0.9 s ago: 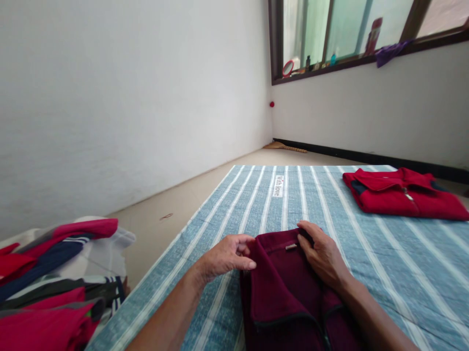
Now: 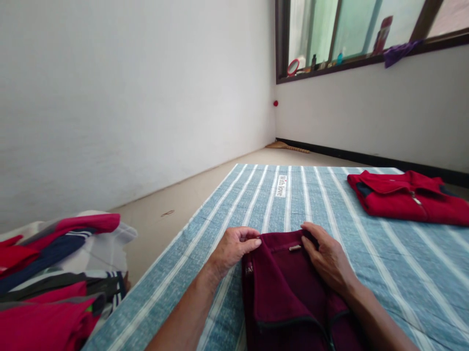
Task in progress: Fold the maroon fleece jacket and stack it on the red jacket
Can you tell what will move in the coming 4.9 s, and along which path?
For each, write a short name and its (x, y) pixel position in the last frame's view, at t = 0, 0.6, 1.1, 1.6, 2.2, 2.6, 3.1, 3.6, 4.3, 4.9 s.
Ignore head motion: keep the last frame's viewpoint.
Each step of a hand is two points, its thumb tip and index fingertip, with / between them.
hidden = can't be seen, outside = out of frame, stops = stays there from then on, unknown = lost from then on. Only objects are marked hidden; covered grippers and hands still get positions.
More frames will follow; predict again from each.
left hand: (263, 243)/(263, 239) (258, 236)/(257, 242) (255, 234)/(255, 238) (251, 233)/(249, 238) (260, 236)/(261, 240) (255, 235)/(257, 239) (249, 233)/(252, 239) (244, 227)/(247, 233) (264, 241)/(264, 250) (265, 242)/(267, 250)

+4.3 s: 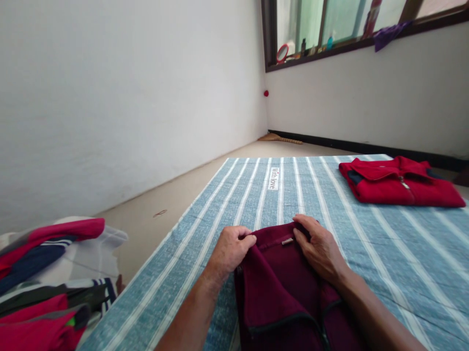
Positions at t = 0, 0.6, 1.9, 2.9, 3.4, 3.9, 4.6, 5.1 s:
maroon fleece jacket: (292, 290) (293, 289) (291, 294) (294, 295) (296, 294) (294, 296) (292, 307) (292, 308)
left hand: (255, 238)/(256, 247) (256, 239)/(258, 247) (261, 242)/(271, 249) (252, 235)/(258, 237) (251, 245)/(255, 236) (251, 247)/(254, 241) (249, 252)/(253, 242) (245, 265)/(254, 251)
right hand: (297, 230)/(290, 221) (297, 229)/(291, 221) (278, 244)/(263, 236) (273, 263)/(279, 272) (256, 276)/(246, 250) (254, 260)/(252, 233) (251, 249)/(255, 226) (252, 252)/(254, 228)

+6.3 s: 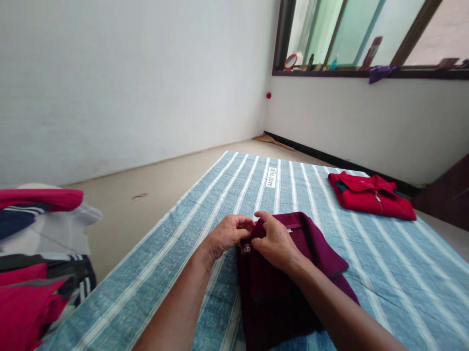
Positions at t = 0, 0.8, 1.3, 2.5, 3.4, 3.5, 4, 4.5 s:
maroon fleece jacket: (291, 279) (293, 275) (294, 275) (293, 273) (297, 278) (298, 277) (297, 272) (294, 265)
left hand: (254, 237)/(260, 231) (259, 232)/(261, 221) (259, 229)/(258, 218) (275, 248)/(271, 225) (277, 300)/(281, 272) (278, 303)/(281, 273) (288, 277)/(275, 243) (280, 268)/(269, 237)
right hand: (258, 242)/(254, 215) (293, 278)/(307, 250) (290, 279)/(304, 252) (286, 279)/(302, 251) (291, 283)/(304, 256) (291, 283)/(304, 256) (298, 281)/(303, 254) (299, 286)/(306, 255)

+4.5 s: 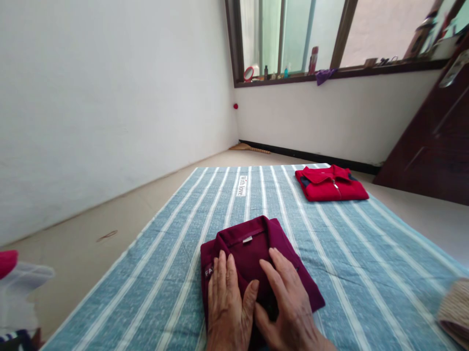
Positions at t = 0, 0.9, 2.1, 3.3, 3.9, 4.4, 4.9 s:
maroon fleece jacket: (256, 279) (257, 285) (259, 289) (257, 289) stops
left hand: (246, 285)/(230, 256) (253, 286)/(229, 262) (255, 286)/(229, 262) (208, 260)/(207, 250) (215, 249)/(213, 244) (213, 251)/(212, 248) (211, 253)/(211, 249)
right hand: (262, 300)/(263, 265) (267, 230)/(264, 223) (264, 222)/(267, 226) (231, 240)/(218, 233) (231, 238)/(219, 239) (230, 243)/(215, 245) (229, 239)/(216, 246)

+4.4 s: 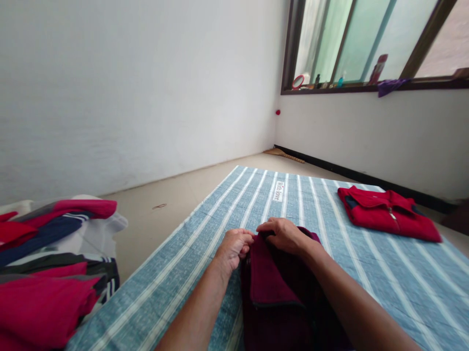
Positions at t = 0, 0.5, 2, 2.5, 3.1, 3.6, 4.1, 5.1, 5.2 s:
maroon fleece jacket: (292, 291) (293, 292) (294, 293) (294, 293) (294, 293) (294, 292) (298, 288) (297, 281) (296, 279)
left hand: (255, 241)/(254, 238) (253, 242)/(254, 239) (256, 242)/(259, 241) (254, 245)/(261, 247) (254, 242)/(261, 239) (260, 264)/(267, 250) (273, 281)/(277, 259) (280, 291)/(276, 259) (280, 291)/(275, 259)
right hand: (271, 239)/(257, 236) (270, 235)/(258, 237) (266, 236)/(263, 243) (267, 235)/(263, 242) (268, 238)/(259, 236) (265, 234)/(262, 236) (325, 231)/(320, 227) (313, 287)/(319, 252) (310, 292)/(314, 254)

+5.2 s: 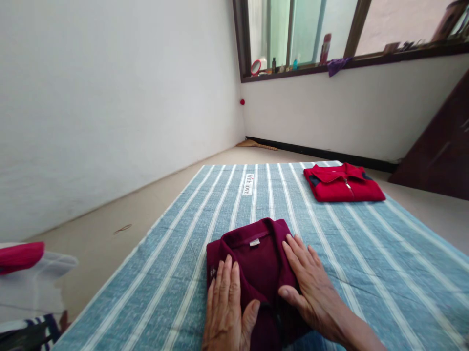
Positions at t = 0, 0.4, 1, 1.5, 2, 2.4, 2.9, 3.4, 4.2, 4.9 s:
left hand: (248, 298)/(237, 268) (248, 298)/(239, 267) (266, 274)/(269, 268) (285, 276)/(284, 258) (279, 263)/(282, 253) (278, 263)/(279, 248) (282, 268)/(279, 243) (286, 263)/(279, 241) (288, 265)/(279, 241) (282, 270)/(281, 242)
right hand: (277, 290)/(282, 247) (274, 302)/(281, 249) (272, 307)/(283, 251) (273, 300)/(282, 251) (272, 299)/(280, 252) (273, 298)/(281, 253) (304, 283)/(287, 254) (294, 266)/(282, 258) (291, 258)/(289, 270) (299, 253)/(284, 252)

